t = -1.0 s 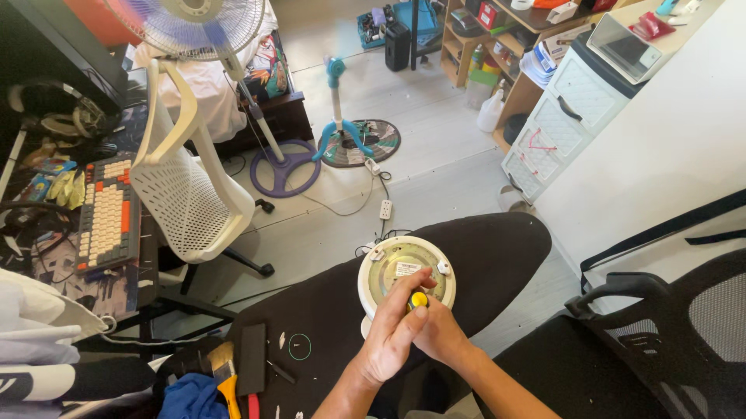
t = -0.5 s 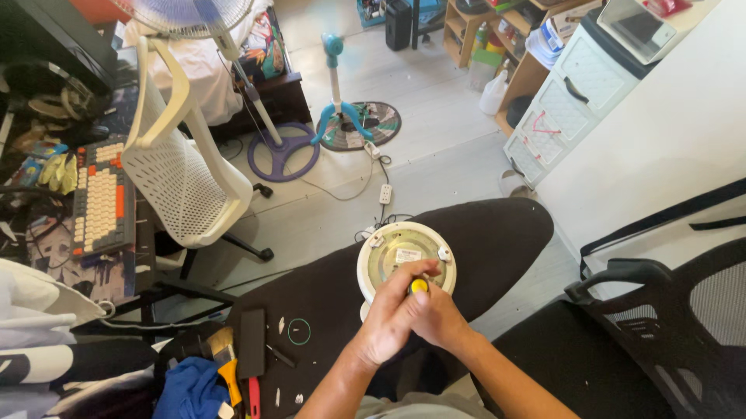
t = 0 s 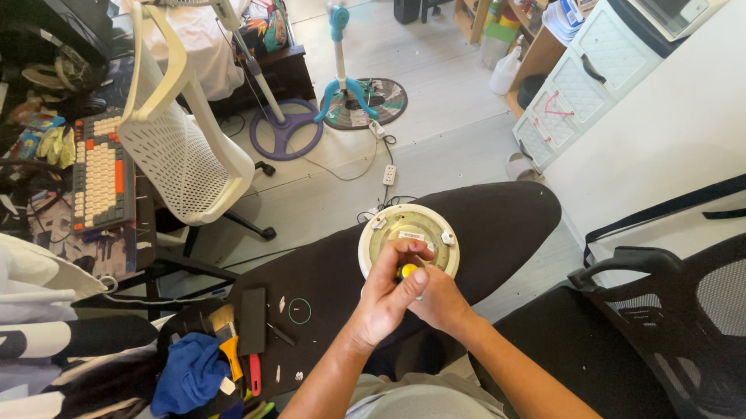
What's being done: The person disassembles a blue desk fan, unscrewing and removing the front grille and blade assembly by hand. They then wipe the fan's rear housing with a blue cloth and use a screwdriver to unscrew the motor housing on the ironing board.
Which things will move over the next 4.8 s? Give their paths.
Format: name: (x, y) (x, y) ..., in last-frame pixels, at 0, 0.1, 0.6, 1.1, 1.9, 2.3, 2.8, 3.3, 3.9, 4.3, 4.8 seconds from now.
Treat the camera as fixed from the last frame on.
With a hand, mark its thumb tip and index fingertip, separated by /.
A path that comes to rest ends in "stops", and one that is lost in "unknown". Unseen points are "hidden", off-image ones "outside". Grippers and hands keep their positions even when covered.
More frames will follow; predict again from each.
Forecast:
black and yellow screwdriver: (409, 271) (407, 271) (383, 270) (247, 313) (264, 345) (273, 293) (335, 233) (351, 223) (376, 219) (395, 216) (394, 205)
small white plastic foot: hidden hidden (419, 291) hidden hidden (357, 295) hidden hidden hidden hidden hidden
left hand: (426, 280)/(422, 251) (420, 275)/(420, 249) (396, 266)/(394, 242) (187, 341)/(207, 327) (259, 363)/(256, 352) (271, 305)/(251, 292) (345, 229)/(331, 221) (364, 219)/(346, 209) (391, 196)/(390, 163) (385, 197)/(383, 159) (397, 186)/(400, 150)
right hand: (399, 289)/(398, 268) (398, 290)/(394, 271) (398, 291)/(400, 283) (325, 316)/(327, 308) (308, 322)/(302, 317) (341, 300)/(338, 283) (376, 240)/(379, 216) (371, 238)/(375, 220) (374, 231)/(377, 217) (382, 229)/(385, 218) (389, 222)/(385, 217)

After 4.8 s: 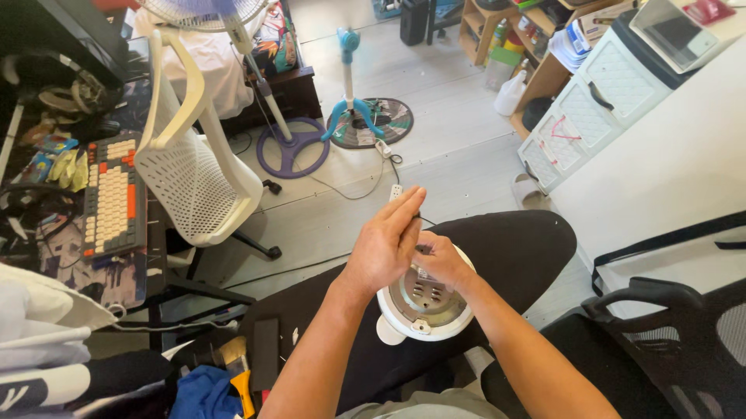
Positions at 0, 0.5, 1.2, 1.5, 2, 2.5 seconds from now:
black and yellow screwdriver: (417, 242) (412, 224) (408, 224) (409, 228) (402, 228) (400, 229)
left hand: (420, 222)/(424, 188) (415, 232)/(422, 202) (413, 238)/(418, 196) (413, 243)/(418, 205) (403, 235)/(405, 209) (401, 240)/(402, 210)

